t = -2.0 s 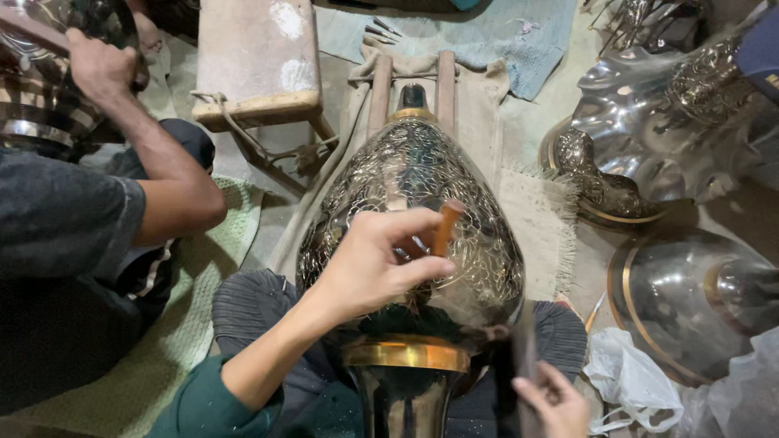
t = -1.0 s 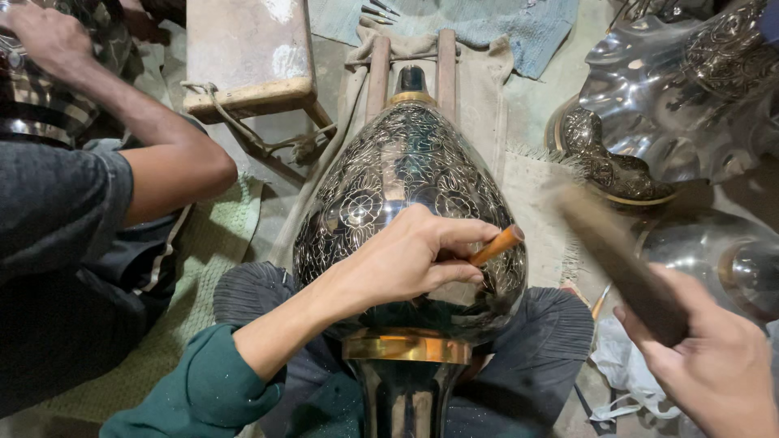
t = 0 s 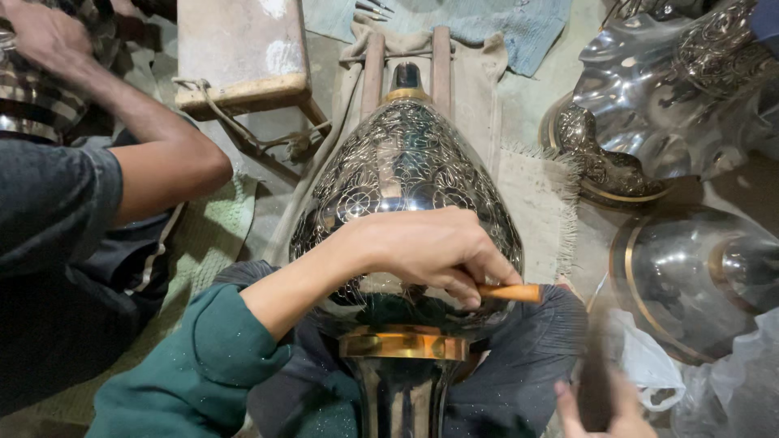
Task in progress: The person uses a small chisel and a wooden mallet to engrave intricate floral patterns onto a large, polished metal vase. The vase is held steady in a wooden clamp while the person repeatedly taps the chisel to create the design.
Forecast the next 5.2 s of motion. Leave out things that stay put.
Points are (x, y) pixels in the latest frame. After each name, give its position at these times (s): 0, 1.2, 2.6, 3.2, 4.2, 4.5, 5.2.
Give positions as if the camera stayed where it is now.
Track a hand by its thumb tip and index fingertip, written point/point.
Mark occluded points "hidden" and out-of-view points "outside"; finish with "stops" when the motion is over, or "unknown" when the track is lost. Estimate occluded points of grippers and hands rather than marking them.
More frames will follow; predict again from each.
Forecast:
small orange-handled chisel: (506, 292) (507, 284) (484, 229) (498, 245) (498, 293) (490, 337) (498, 304)
flat wooden mallet stick: (596, 377) (653, 364) (568, 271) (622, 283) (604, 395) (599, 417) outside
left hand: (473, 310)/(519, 293) (473, 303)/(517, 281) (476, 260)/(497, 207) (485, 276)/(517, 230) (461, 312)/(525, 291) (443, 330)/(500, 343) (458, 317)/(515, 305)
right hand: (565, 389)/(599, 362) (581, 374)/(608, 365) (607, 328)/(602, 252) (606, 328)/(638, 272) (550, 391)/(586, 373) (532, 396)/(580, 387) (547, 400)/(562, 399)

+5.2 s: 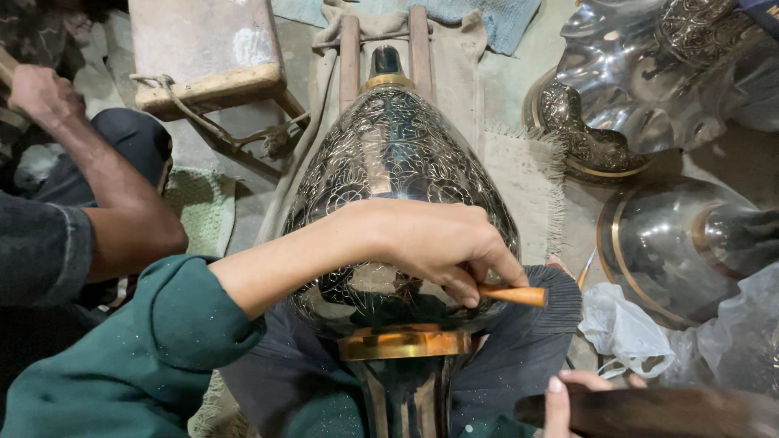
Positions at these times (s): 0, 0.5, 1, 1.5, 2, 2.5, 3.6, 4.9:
small orange-handled chisel: (511, 294) (506, 316) (507, 293) (508, 282) (501, 277) (495, 290) (495, 270) (425, 256)
flat wooden mallet stick: (651, 414) (560, 364) (617, 351) (647, 338) (577, 317) (566, 331) (645, 325) (539, 234)
left hand: (472, 311)/(529, 294) (455, 319)/(513, 315) (469, 310)/(519, 291) (469, 300)/(522, 276) (467, 297)/(515, 271) (456, 310)/(509, 285) (472, 297)/(515, 256) (431, 266)/(429, 228)
right hand: (551, 378)/(566, 376) (547, 372)/(570, 373) (576, 360)/(622, 334) (571, 363)/(604, 341) (572, 355)/(624, 308) (566, 365)/(589, 348) (589, 347)/(641, 304) (641, 274)/(590, 193)

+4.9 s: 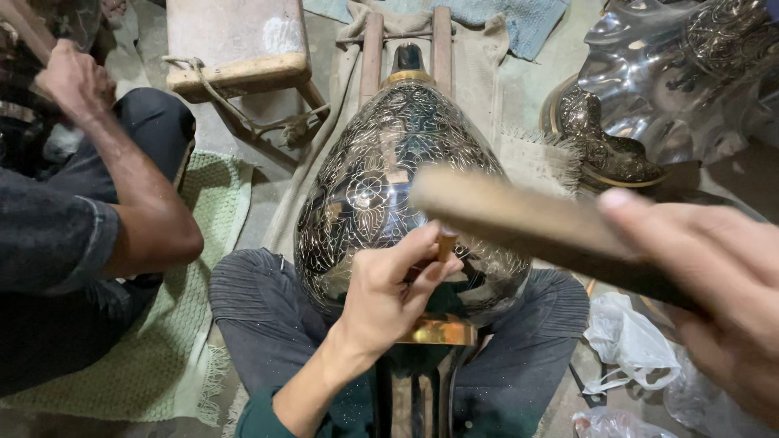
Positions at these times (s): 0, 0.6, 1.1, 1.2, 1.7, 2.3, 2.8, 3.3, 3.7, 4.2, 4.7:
small orange-handled chisel: (446, 247) (478, 241) (491, 254) (507, 256) (523, 303) (521, 312) (478, 241) (469, 246) (458, 264) (485, 237) (505, 263)
flat wooden mallet stick: (560, 234) (582, 277) (603, 284) (666, 281) (587, 362) (659, 408) (560, 299) (642, 213) (566, 264) (566, 282) (670, 318)
left hand: (451, 258)/(452, 220) (469, 265)/(488, 225) (480, 277)/(504, 241) (486, 282)/(519, 247) (479, 311)/(500, 297) (478, 316)/(527, 307) (472, 267)/(490, 215) (463, 267)/(476, 231) (469, 272)/(475, 248) (474, 266)/(503, 220) (485, 285)/(527, 251)
right hand: (661, 279)/(616, 194) (637, 323)/(611, 249) (636, 331)/(651, 255) (638, 337)/(671, 271) (578, 379)/(618, 361) (571, 373)/(599, 365) (578, 355)/(585, 288) (663, 290)/(662, 206) (642, 305)/(602, 225) (607, 343)/(603, 263) (588, 338)/(639, 309)

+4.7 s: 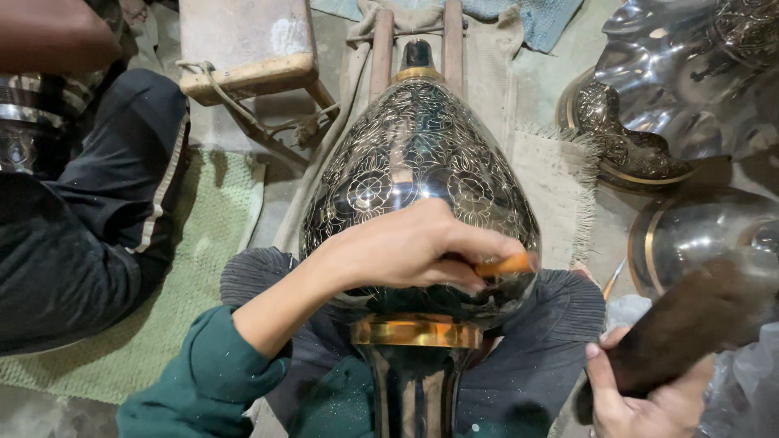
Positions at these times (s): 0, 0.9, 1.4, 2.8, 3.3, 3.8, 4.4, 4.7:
small orange-handled chisel: (502, 266) (484, 214) (480, 223) (432, 247) (405, 269) (430, 256) (462, 239) (499, 250)
flat wooden mallet stick: (682, 326) (636, 332) (580, 268) (557, 200) (530, 234) (485, 260) (587, 234) (621, 264)
left hand: (480, 289)/(524, 254) (481, 247)/(503, 196) (477, 257)/(492, 200) (447, 259)/(433, 232) (431, 267)/(409, 263) (426, 272)/(418, 269) (468, 260)/(467, 225) (489, 279)/(504, 249)
right hand: (594, 344)/(648, 315) (591, 363)/(646, 320) (629, 331)/(617, 256) (656, 264)/(615, 169) (637, 270)/(558, 200) (649, 273)/(558, 214) (711, 299)/(661, 194) (668, 325)/(672, 237)

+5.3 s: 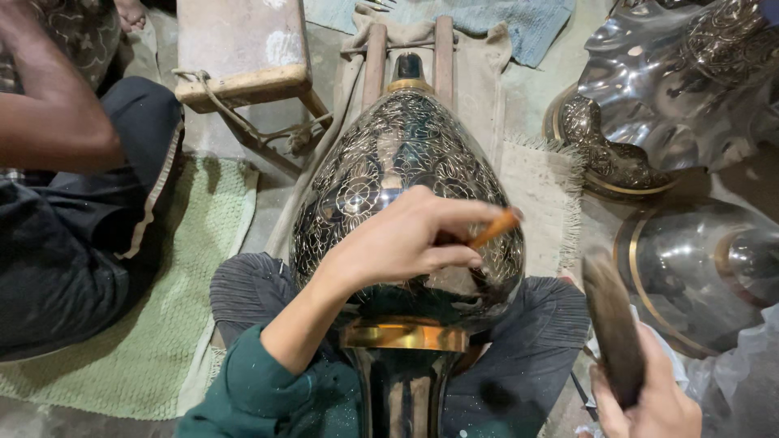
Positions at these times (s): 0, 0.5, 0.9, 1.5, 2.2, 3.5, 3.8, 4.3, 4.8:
small orange-handled chisel: (492, 230) (492, 232) (490, 232) (437, 243) hidden (461, 275) (468, 270) (474, 271) (473, 276)
flat wooden mallet stick: (613, 328) (643, 261) (680, 240) (585, 255) (485, 254) (575, 280) (621, 269) (595, 273) (608, 271)
left hand: (480, 261)/(511, 217) (479, 264)/(500, 217) (479, 263)/(498, 220) (449, 261)/(448, 220) (439, 271)/(424, 269) (465, 287)/(467, 272) (462, 284)/(477, 263) (462, 289)/(480, 266) (464, 292)/(475, 272)
right hand: (594, 371)/(627, 315) (632, 312)/(675, 241) (640, 289)/(670, 218) (623, 319)/(614, 241) (635, 273)/(554, 212) (648, 324)/(628, 238) (652, 321)/(667, 240) (652, 322)/(634, 239) (650, 331)/(620, 248)

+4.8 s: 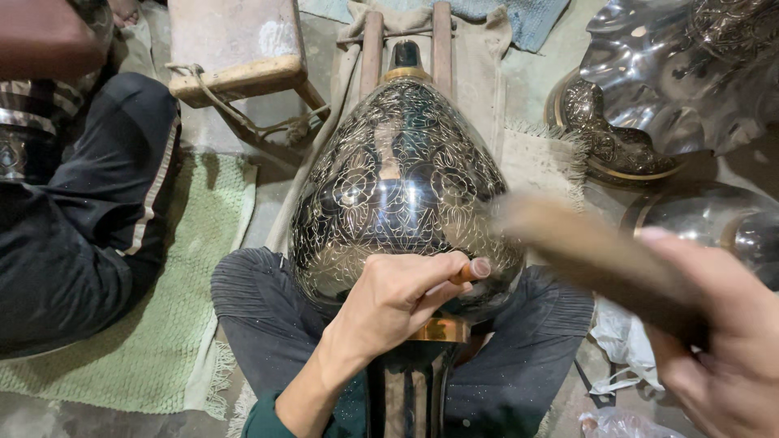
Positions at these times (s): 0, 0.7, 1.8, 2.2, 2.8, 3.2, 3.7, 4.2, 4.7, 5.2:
small orange-handled chisel: (469, 273) (461, 283) (466, 208) (475, 205) (493, 219) (503, 227) (519, 260) (516, 286) (522, 276) (522, 275)
flat wooden mallet stick: (609, 265) (544, 282) (547, 304) (553, 268) (654, 234) (666, 251) (588, 349) (559, 367) (608, 385) (649, 375)
left hand: (460, 289)/(471, 269) (457, 295)/(459, 281) (467, 242)/(474, 189) (479, 234)/(484, 177) (486, 250)/(500, 201) (487, 257)/(508, 217) (492, 282)/(536, 250) (482, 300)/(537, 289) (488, 292)/(545, 277) (489, 293)/(540, 276)
right hand: (653, 326)/(621, 242) (639, 330)/(601, 253) (505, 345)/(516, 339) (566, 328)/(581, 295) (644, 309)/(668, 274) (636, 323)/(653, 283) (578, 371)/(625, 352) (541, 394)/(565, 373) (540, 394)/(566, 381) (554, 387)/(591, 369)

